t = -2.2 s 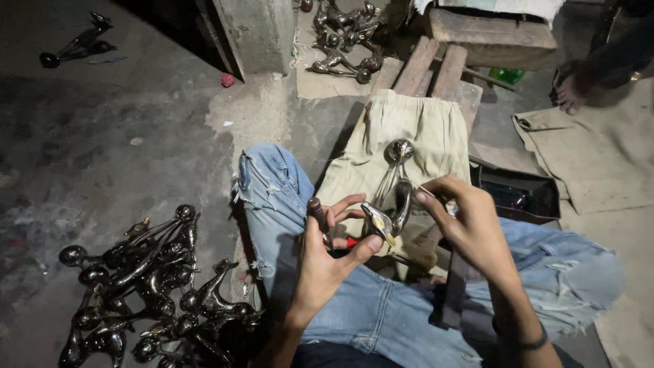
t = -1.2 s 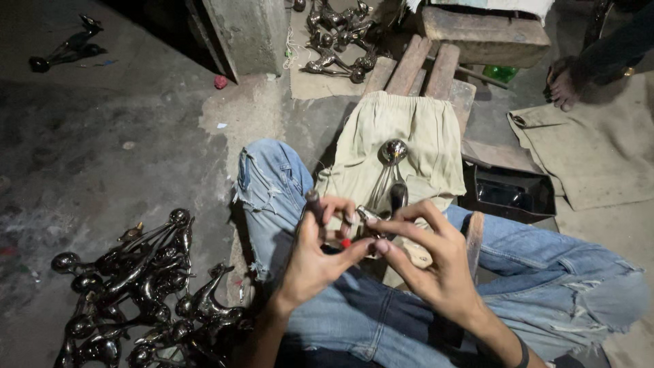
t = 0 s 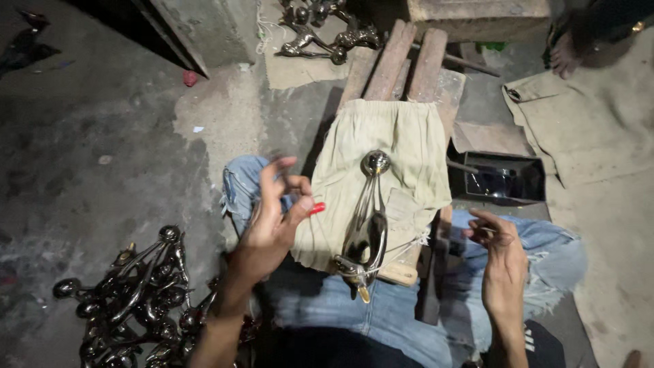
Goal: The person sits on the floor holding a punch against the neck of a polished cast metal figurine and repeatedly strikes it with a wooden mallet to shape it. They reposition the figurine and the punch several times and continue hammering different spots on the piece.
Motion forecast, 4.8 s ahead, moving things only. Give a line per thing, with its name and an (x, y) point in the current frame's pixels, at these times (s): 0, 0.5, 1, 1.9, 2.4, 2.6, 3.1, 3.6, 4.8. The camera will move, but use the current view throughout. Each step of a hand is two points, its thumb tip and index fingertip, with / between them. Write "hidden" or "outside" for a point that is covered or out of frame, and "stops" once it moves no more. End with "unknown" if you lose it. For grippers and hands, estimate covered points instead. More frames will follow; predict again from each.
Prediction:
dark steel punch: (333, 211) (364, 178) (304, 191) (339, 169) (393, 183) (399, 185) (406, 184) (392, 172) (370, 175)
wooden mallet stick: (436, 264) (436, 264) (436, 264) (448, 275) (507, 245) (493, 225) (463, 165) (452, 135) (407, 114)
left hand: (307, 200)/(299, 173) (379, 206)/(378, 180) (326, 212)/(319, 192) (356, 189)/(357, 172) (394, 202)/(406, 191) (399, 203)/(410, 195) (404, 204)/(411, 197) (394, 195)/(393, 187) (381, 193)/(378, 185)
right hand: (504, 229)/(476, 214) (413, 300)/(412, 274) (390, 324)/(373, 303) (449, 233)/(460, 217) (480, 234)/(498, 232) (466, 227)/(484, 222) (461, 190)/(469, 148) (464, 175)/(447, 135) (418, 139)/(389, 90)

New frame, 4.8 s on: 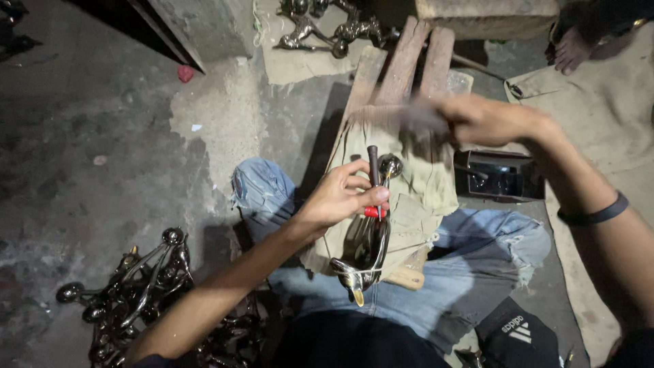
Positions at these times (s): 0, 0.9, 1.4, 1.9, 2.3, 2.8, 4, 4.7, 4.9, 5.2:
dark steel punch: (375, 176) (409, 186) (429, 193) (440, 207) (432, 216) (416, 187) (395, 182) (373, 185) stops
wooden mallet stick: (414, 117) (513, 121) (519, 174) (566, 181) (512, 207) (546, 183) (457, 138) (412, 143) (404, 141) (395, 141)
left hand: (387, 195)/(382, 186) (412, 206)/(411, 195) (424, 213)/(431, 207) (419, 219)/(440, 215) (414, 231)/(431, 234) (407, 215)/(425, 197) (395, 201)/(403, 189) (385, 202)/(384, 195) (382, 203)/(378, 196) (384, 201)/(382, 189)
right hand: (424, 142)/(395, 91) (478, 164)/(503, 130) (477, 195)/(502, 170) (503, 205)/(560, 163) (529, 226)/(544, 208) (514, 209)/(543, 176) (467, 169)/(442, 119) (451, 157)/(427, 121) (453, 142)/(441, 125) (448, 154)/(401, 119)

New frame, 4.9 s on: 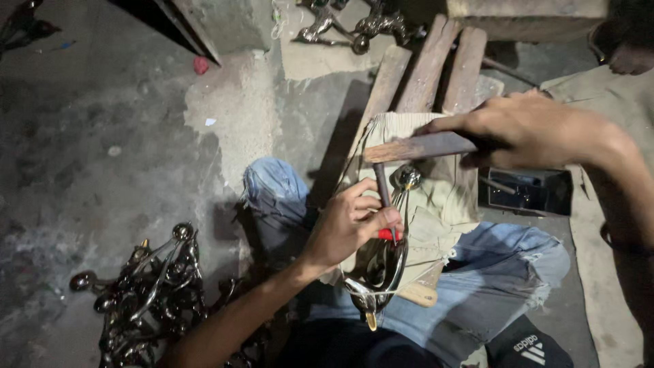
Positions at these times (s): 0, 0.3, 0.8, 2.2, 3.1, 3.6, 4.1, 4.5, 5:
dark steel punch: (385, 194) (385, 192) (423, 198) (467, 234) (434, 200) (438, 210) (416, 200) (409, 200) (393, 197)
wooden mallet stick: (424, 147) (415, 148) (543, 120) (567, 233) (573, 187) (496, 188) (478, 136) (462, 144) (445, 147)
left hand: (397, 214)/(393, 205) (399, 211)/(397, 197) (424, 221)/(427, 200) (437, 237)/(473, 229) (428, 228)/(443, 211) (431, 231)/(446, 213) (419, 223)/(422, 218) (416, 221)/(416, 215) (403, 221)/(401, 213)
right hand: (475, 150)/(464, 131) (470, 164)/(422, 124) (509, 165)/(529, 146) (556, 238)/(618, 193) (531, 222)/(557, 191) (522, 212)/(512, 153) (501, 184)/(471, 136) (488, 176)/(459, 132) (481, 166)/(448, 125)

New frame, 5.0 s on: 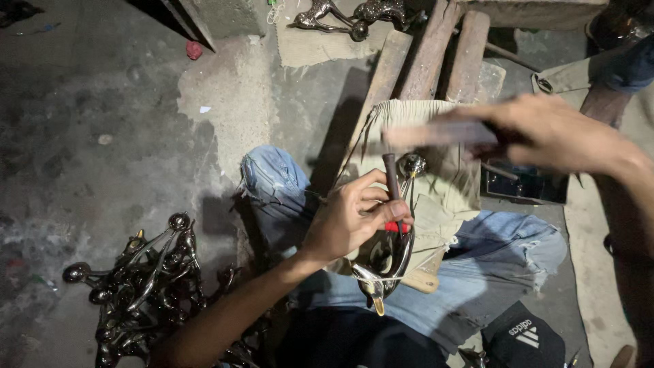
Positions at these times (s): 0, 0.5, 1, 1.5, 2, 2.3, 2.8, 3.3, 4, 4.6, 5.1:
dark steel punch: (393, 185) (382, 183) (422, 184) (440, 192) (456, 227) (461, 237) (458, 235) (439, 212) (403, 191) (390, 191) (436, 197)
wooden mallet stick: (445, 135) (542, 138) (538, 164) (511, 180) (536, 230) (617, 255) (621, 245) (576, 193) (489, 93) (448, 144) (526, 163)
left hand: (404, 208)/(402, 201) (395, 203)/(392, 195) (422, 213)/(423, 195) (428, 216)/(442, 202) (423, 227)/(455, 226) (431, 236)/(462, 237) (434, 238)/(460, 239) (423, 226)/(433, 226) (409, 212)/(408, 207) (401, 215)/(399, 202) (422, 221)/(434, 207)
right hand: (480, 154)/(448, 113) (505, 172)/(531, 130) (514, 193)/(534, 163) (507, 193)/(525, 172) (517, 254)/(546, 196) (562, 258)/(598, 229) (566, 254)/(603, 231) (551, 217)/(595, 170) (483, 150)/(481, 87) (510, 165)/(458, 111) (515, 203)/(526, 146)

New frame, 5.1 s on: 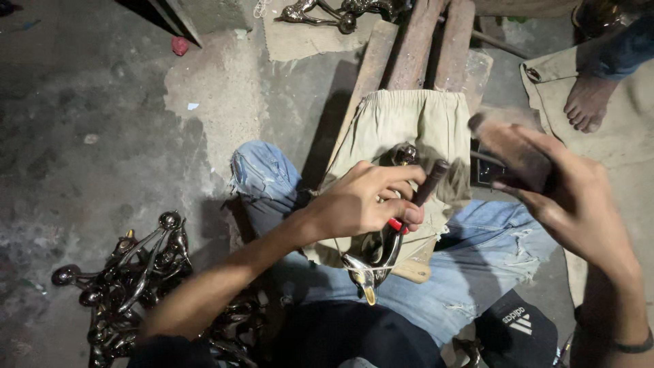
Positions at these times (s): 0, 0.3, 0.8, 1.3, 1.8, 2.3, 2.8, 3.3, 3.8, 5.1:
dark steel punch: (426, 187) (433, 191) (457, 231) (454, 238) (431, 210) (404, 194) (387, 187) (376, 189) (407, 192) (452, 225)
wooden mallet stick: (514, 151) (513, 173) (590, 225) (532, 246) (501, 198) (469, 154) (415, 139) (404, 136) (465, 149) (609, 242)
left hand: (413, 211)/(424, 197) (410, 211)/(433, 191) (420, 227)/(456, 222) (420, 237)/(455, 227) (408, 222)/(433, 208) (399, 212)/(403, 211) (393, 209)/(393, 200) (386, 213)/(385, 203) (406, 217)/(410, 209) (421, 224)/(453, 218)
right hand: (504, 191)/(514, 134) (502, 209)/(506, 153) (519, 230)/(574, 176) (548, 252)/(581, 211) (540, 226)/(531, 182) (527, 179)/(511, 128) (484, 135)/(431, 84) (470, 144)/(411, 96) (485, 190)/(466, 119) (556, 229)/(632, 203)

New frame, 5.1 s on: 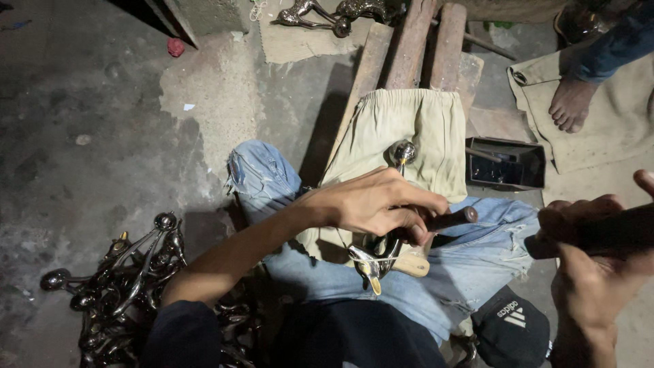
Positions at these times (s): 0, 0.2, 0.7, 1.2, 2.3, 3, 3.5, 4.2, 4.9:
dark steel punch: (450, 220) (446, 227) (438, 242) (422, 223) (387, 198) (385, 172) (430, 201) (451, 223) (430, 240)
wooden mallet stick: (598, 233) (542, 233) (572, 242) (539, 222) (438, 125) (473, 178) (529, 194) (568, 208) (501, 240)
left hand: (419, 220)/(450, 212) (414, 228)/(443, 227) (395, 228)/(439, 228) (405, 241)/(427, 225) (392, 224)/(396, 217) (392, 201)/(394, 186) (410, 217)/(432, 198) (414, 225)/(449, 217) (400, 244)/(433, 238)
right hand: (548, 222)/(618, 195) (530, 229)/(595, 196) (526, 248)/(554, 189) (520, 233)/(529, 181) (475, 153)/(441, 92) (472, 211)/(463, 139) (507, 227)/(529, 175) (512, 231)/(559, 174) (518, 254)/(518, 196)

